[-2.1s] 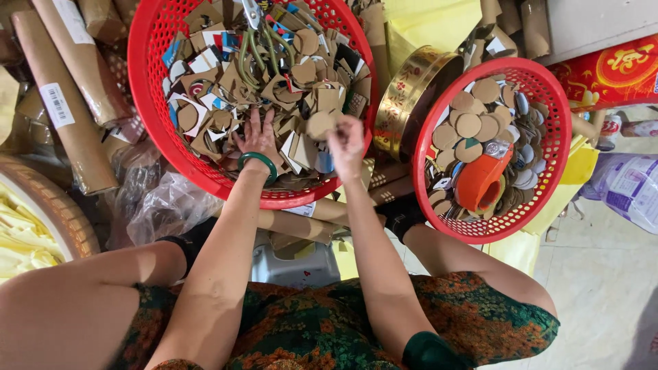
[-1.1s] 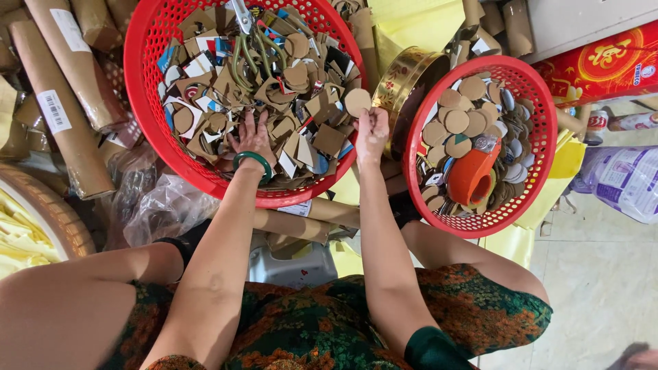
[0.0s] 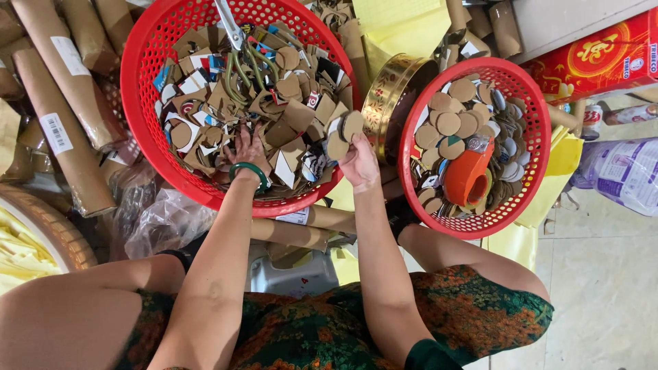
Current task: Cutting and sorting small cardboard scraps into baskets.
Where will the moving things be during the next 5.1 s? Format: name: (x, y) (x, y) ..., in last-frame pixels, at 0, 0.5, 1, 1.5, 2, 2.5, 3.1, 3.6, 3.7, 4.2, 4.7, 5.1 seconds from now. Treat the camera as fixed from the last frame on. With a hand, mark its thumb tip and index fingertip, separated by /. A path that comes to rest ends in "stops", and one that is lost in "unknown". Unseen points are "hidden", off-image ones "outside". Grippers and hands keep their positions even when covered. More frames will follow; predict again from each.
bunch of brown cardboard discs: (344, 133) (325, 143) (322, 141) (421, 129) hidden hidden hidden hidden hidden hidden hidden hidden
brown cardboard square: hidden hidden hidden hidden (301, 120) (274, 124) (273, 122) (244, 102) (256, 107) hidden hidden hidden
bunch of brown and white cardboard discs: hidden hidden hidden hidden hidden (324, 142) (321, 146) (302, 142) (293, 142) (330, 137) (444, 128) hidden
left hand: (260, 160)/(256, 122) (273, 129)/(260, 107) (306, 129)/(300, 121) (272, 117)/(261, 108) (285, 156)/(282, 144) (263, 130)/(262, 126) (264, 129)/(268, 124) (237, 110)/(236, 103) (243, 114)/(233, 93) (275, 144)/(255, 131) (298, 142)/(295, 128) (287, 157)/(284, 153)
right hand: (354, 133)/(347, 123) (338, 147)/(340, 141) (333, 145)/(337, 139) (417, 137)/(414, 130) (302, 176)/(314, 146) (330, 143)/(330, 142) (330, 145)/(327, 143) (308, 138)/(310, 136) (299, 137)/(303, 138) (338, 137)/(340, 128) (405, 127)/(399, 126) (304, 141)/(312, 118)

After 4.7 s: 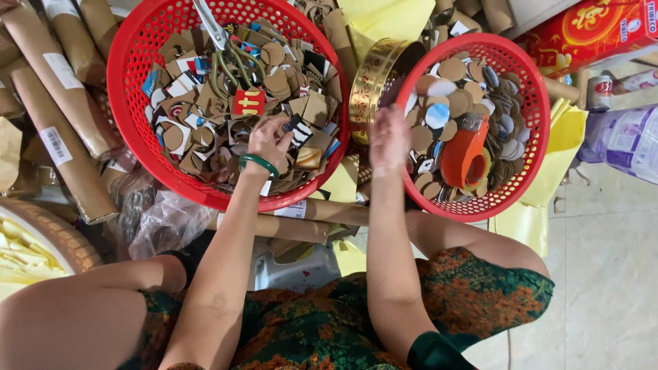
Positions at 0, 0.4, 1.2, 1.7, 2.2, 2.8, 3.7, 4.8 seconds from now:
small stack of cardboard discs: hidden hidden (268, 104) (273, 112) (279, 102) (305, 110) (472, 100) (472, 100)
white disc with printed lettering: hidden hidden hidden hidden (308, 148) (308, 148) (313, 152) (294, 108)
left hand: (291, 134)/(287, 119) (283, 150)/(281, 147) (264, 111)/(252, 100) (264, 121)/(269, 112) (267, 109)/(266, 106) (288, 111)/(293, 110) (286, 136)/(281, 129) (274, 69)/(276, 54)
right hand: (397, 108)/(392, 108) (298, 133)/(305, 109) (298, 101)/(305, 84) (315, 126)/(314, 122) (309, 125)/(308, 121) (316, 115)/(319, 111) (313, 147)/(315, 126) (289, 106)/(299, 102)

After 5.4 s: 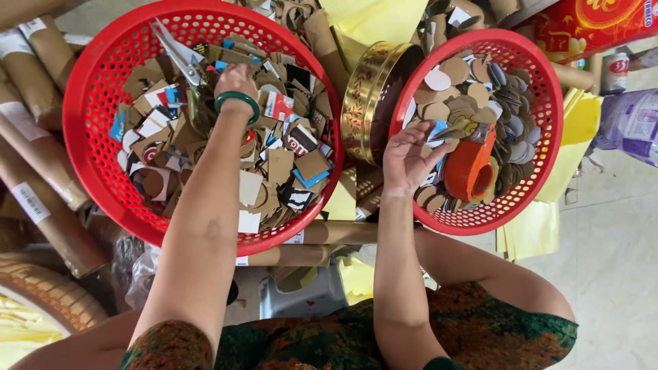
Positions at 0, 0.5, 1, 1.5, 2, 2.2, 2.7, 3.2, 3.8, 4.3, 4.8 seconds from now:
white disc with printed lettering: (351, 141) (442, 149) stops
green and brown cardboard discs: hidden hidden hidden hidden hidden hidden hidden (265, 155) (268, 150) (331, 129) (440, 127)
left hand: (251, 77)/(247, 71) (279, 157)/(274, 147) (273, 189)/(209, 144) (222, 127)/(177, 96) (253, 182)/(233, 164) (231, 153)/(210, 144) (242, 180)/(234, 170) (233, 169)/(215, 161) (210, 149)/(209, 143) (222, 189)/(215, 168) (226, 171)/(205, 153)
right hand: (448, 144)/(435, 124) (297, 153)/(297, 151) (300, 175)/(315, 145) (277, 136)/(271, 123) (273, 195)/(275, 163) (271, 171)/(273, 147) (265, 194)/(271, 154) (279, 163)/(283, 148) (278, 147)/(277, 141) (336, 128)/(342, 117) (447, 126)/(440, 118)

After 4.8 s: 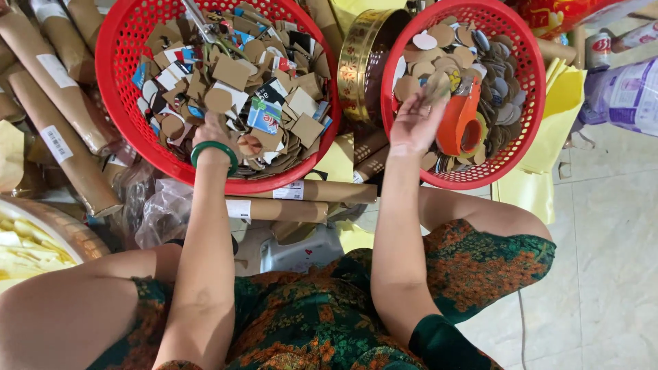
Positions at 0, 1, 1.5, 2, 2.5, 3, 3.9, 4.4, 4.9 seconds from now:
large red plastic basket: (218, 77) (218, 77) (218, 77) (224, 69) (209, 31) (209, 28) (214, 56) (215, 63) (209, 64)
green and brown cardboard discs: (435, 90) (409, 112) stops
white and yellow disc with brown back: hidden hidden hidden (262, 32) (262, 32) (262, 32) (262, 32) (272, 49) (278, 85)
left hand: (235, 135)/(216, 117) (292, 110)/(295, 108) (269, 107)/(271, 103) (236, 120)/(231, 112) (249, 112)/(243, 98) (262, 127)/(252, 119) (243, 125)/(234, 109) (266, 146)/(236, 110) (278, 171)/(261, 152)
right hand: (442, 94)/(436, 88) (307, 123)/(308, 113) (335, 114)/(342, 104) (317, 131)/(332, 124) (306, 89)/(316, 77) (281, 107)/(280, 98) (275, 128)/(271, 108) (290, 92)/(294, 72) (296, 106)/(300, 84)

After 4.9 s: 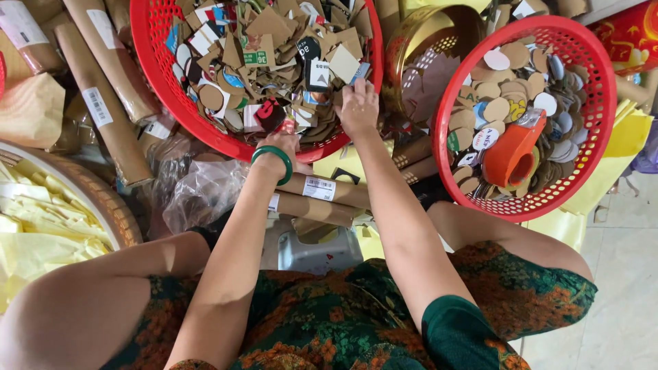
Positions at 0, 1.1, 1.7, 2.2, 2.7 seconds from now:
large red plastic basket: (257, 51) (272, 13) (259, 26) (274, 21) (274, 21)
white and yellow disc with brown back: (342, 99) (353, 83) hidden hidden hidden
left hand: (309, 173)/(294, 150) (308, 107)/(304, 105) (313, 137)/(313, 126) (356, 163)/(359, 120) (339, 167)/(351, 149)
right hand: (336, 107)/(345, 85) (353, 85)/(353, 78) (502, 102)/(512, 94) (419, 112)/(425, 101) (389, 145)/(412, 117)

